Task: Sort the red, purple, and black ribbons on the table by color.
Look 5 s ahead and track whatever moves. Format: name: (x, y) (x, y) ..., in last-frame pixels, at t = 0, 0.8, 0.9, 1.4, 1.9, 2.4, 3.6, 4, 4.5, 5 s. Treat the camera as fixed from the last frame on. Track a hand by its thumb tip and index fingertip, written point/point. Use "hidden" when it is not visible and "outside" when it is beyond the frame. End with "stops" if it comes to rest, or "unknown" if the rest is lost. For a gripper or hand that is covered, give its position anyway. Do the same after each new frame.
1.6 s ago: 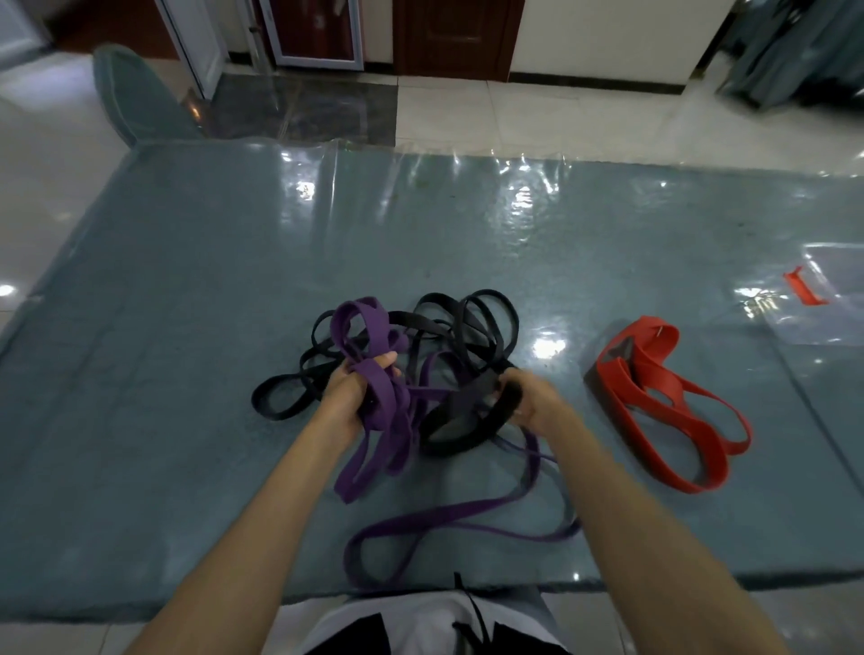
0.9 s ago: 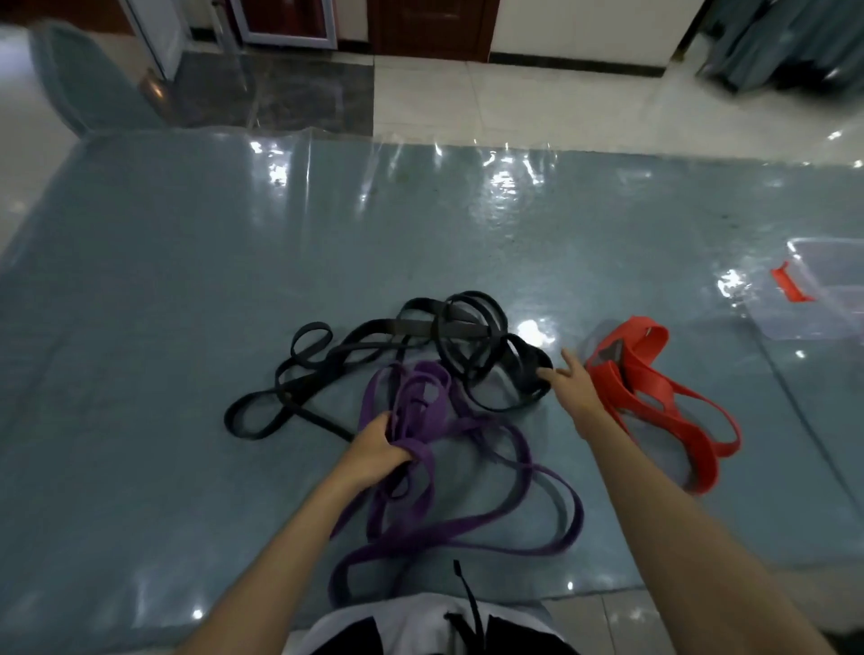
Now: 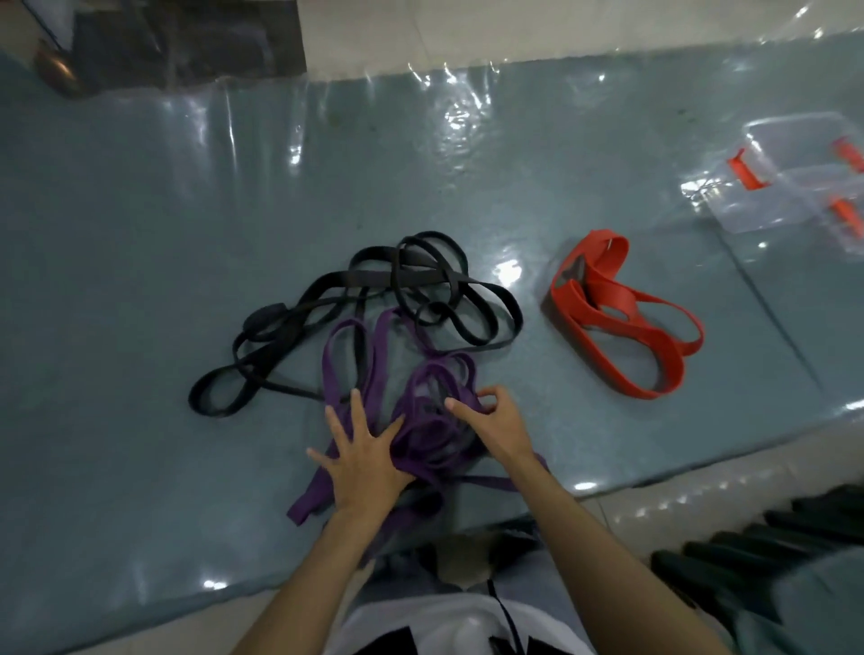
purple ribbon: (412, 432) (397, 427) (397, 430) (573, 409) outside outside (856, 309) stops
left hand: (433, 472)/(405, 411) (407, 451)/(382, 432) (399, 460)/(382, 436) (613, 429)/(594, 388) outside outside outside/(823, 276) (808, 317)/(784, 304) (660, 281)/(589, 295) (619, 318)/(577, 303)
right hand: (447, 399)/(473, 397) (429, 433)/(442, 404) (429, 428)/(440, 401) (609, 380)/(597, 361) outside outside outside outside/(846, 274) (754, 331)/(731, 314) (690, 324)/(677, 297)

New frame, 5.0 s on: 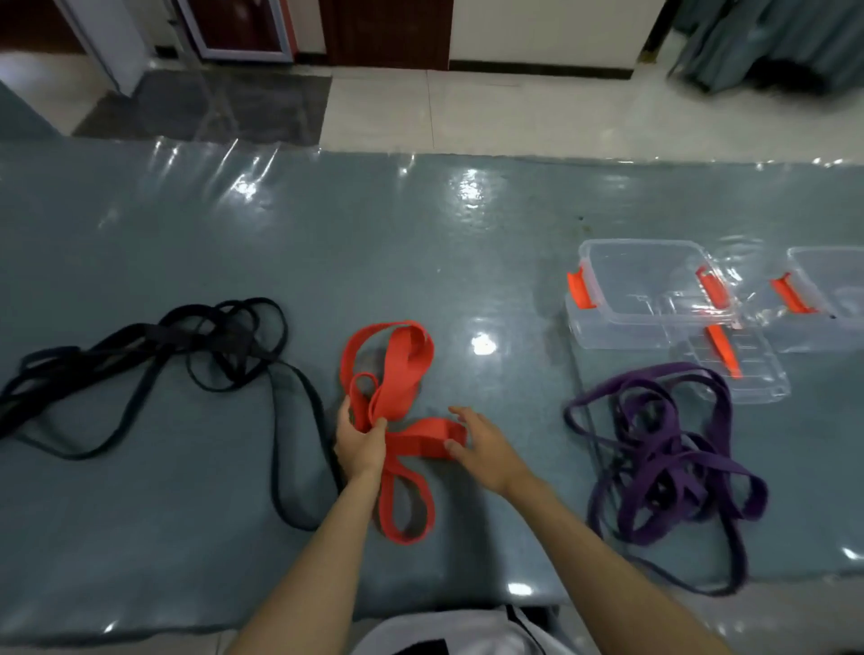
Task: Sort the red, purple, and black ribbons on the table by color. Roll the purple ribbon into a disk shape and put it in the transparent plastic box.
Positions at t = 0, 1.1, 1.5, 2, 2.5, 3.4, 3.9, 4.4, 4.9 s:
red ribbon: (396, 419) (843, 473) outside outside outside outside outside outside hidden
left hand: (386, 422)/(352, 397) outside/(838, 395) outside outside outside outside outside outside outside
right hand: (448, 443)/(453, 410) outside outside outside outside outside outside outside outside

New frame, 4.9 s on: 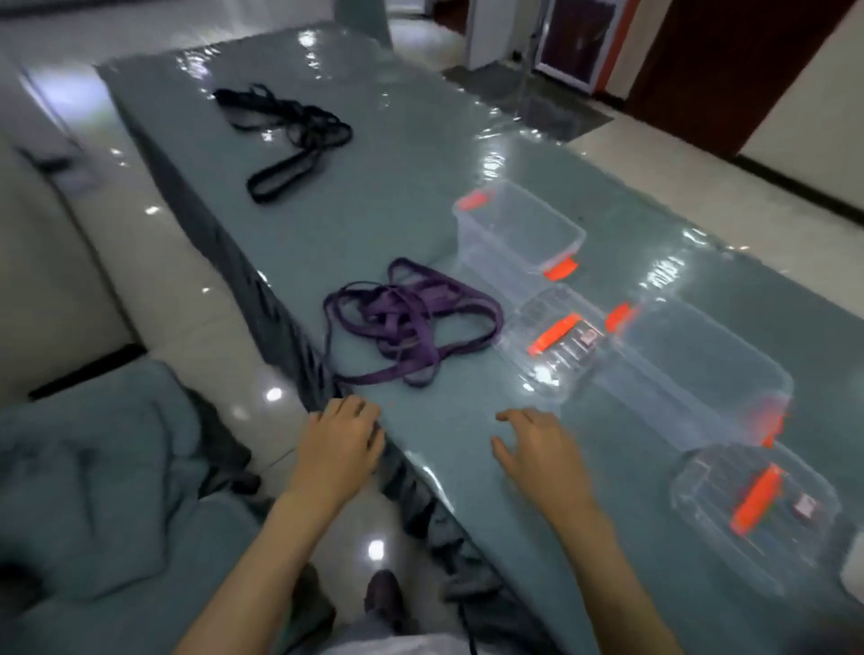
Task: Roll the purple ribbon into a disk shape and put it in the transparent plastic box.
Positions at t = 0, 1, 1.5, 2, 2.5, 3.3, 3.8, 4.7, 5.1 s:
black ribbon: (290, 128) (290, 128) (290, 128) (290, 128) (298, 114) (300, 108) (300, 105) (302, 111) (269, 80)
left hand: (377, 431)/(375, 414) (147, 227)/(144, 218) (139, 160)/(145, 159) (179, 130)/(187, 132) (217, 102)/(227, 102) (265, 110)/(287, 86) (266, 100)/(284, 99) (264, 100)/(277, 99) (255, 65)/(264, 53)
right hand: (494, 435)/(499, 414) (236, 205)/(246, 202) (227, 163)/(239, 164) (268, 158)/(297, 150) (289, 162)/(315, 152) (281, 149)/(296, 149) (295, 120)/(311, 116) (309, 131)/(320, 126) (263, 86)/(269, 77)

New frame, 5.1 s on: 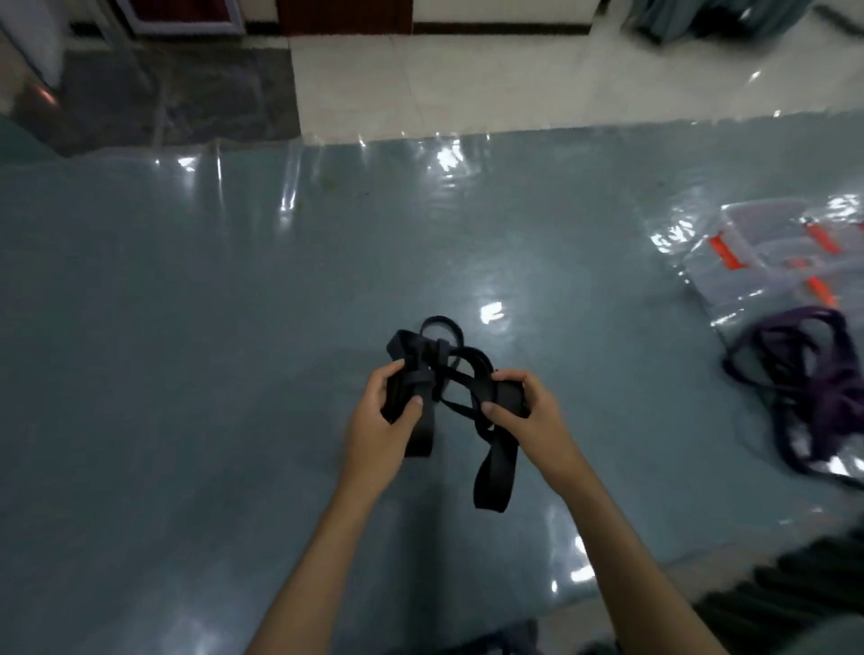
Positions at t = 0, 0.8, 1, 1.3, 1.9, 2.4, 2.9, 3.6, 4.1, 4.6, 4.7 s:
purple ribbon: (807, 385) (807, 385) (807, 385) (807, 385) (807, 385) (807, 385) (807, 385) (807, 385) (807, 385) (807, 385) (854, 382)
black ribbon: (448, 385) outside outside outside outside outside outside outside outside stops
left hand: (418, 396)/(409, 362) outside outside outside outside outside outside outside outside outside outside/(854, 355)
right hand: (483, 405)/(492, 383) outside outside outside outside outside outside outside outside outside outside

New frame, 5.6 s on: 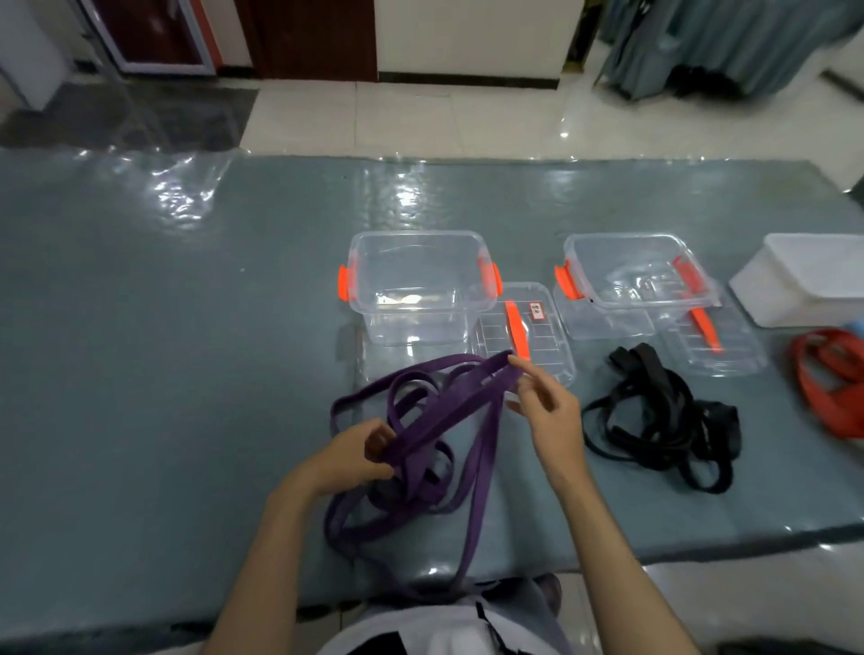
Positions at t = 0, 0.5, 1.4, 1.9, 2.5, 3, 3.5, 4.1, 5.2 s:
purple ribbon: (425, 432) (424, 442) (422, 437) (432, 443) (444, 464) (429, 465) (419, 457) stops
left hand: (390, 475)/(395, 450) (453, 389)/(407, 332) (446, 371)/(437, 359) (463, 381)/(454, 361) (478, 386)/(462, 358) (444, 363)/(439, 342) (424, 355)/(419, 331) (424, 348)/(425, 319) (437, 364)/(438, 348)
right hand: (517, 388)/(507, 361) (460, 374)/(449, 348) (459, 343)/(465, 336) (480, 355)/(485, 351) (479, 369)/(466, 375) (455, 351)/(447, 332) (444, 357)/(443, 347) (443, 365)/(451, 347) (455, 347)/(457, 336)

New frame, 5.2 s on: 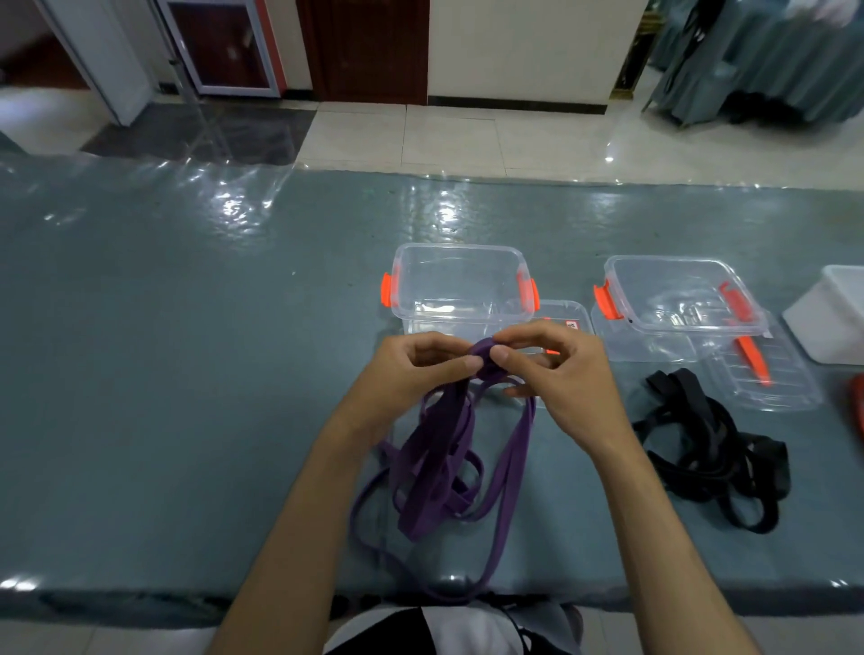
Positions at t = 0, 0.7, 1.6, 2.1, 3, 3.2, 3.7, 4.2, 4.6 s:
purple ribbon: (452, 452) (450, 428) (457, 432) (466, 443) (461, 432) (456, 433) (462, 428) (463, 433) (462, 438)
left hand: (476, 365)/(478, 351) (463, 322)/(460, 298) (465, 315)/(461, 297) (472, 326)/(469, 308) (472, 328)/(470, 300) (461, 319)/(462, 305) (478, 332)/(482, 294) (475, 340)/(480, 306) (480, 337)/(470, 315)
right hand: (495, 350)/(497, 339) (501, 306)/(510, 313) (500, 308)/(498, 292) (495, 321)/(510, 309) (505, 307)/(521, 281) (483, 321)/(498, 320) (501, 301)/(507, 308) (509, 309)/(509, 305) (492, 324)/(499, 307)

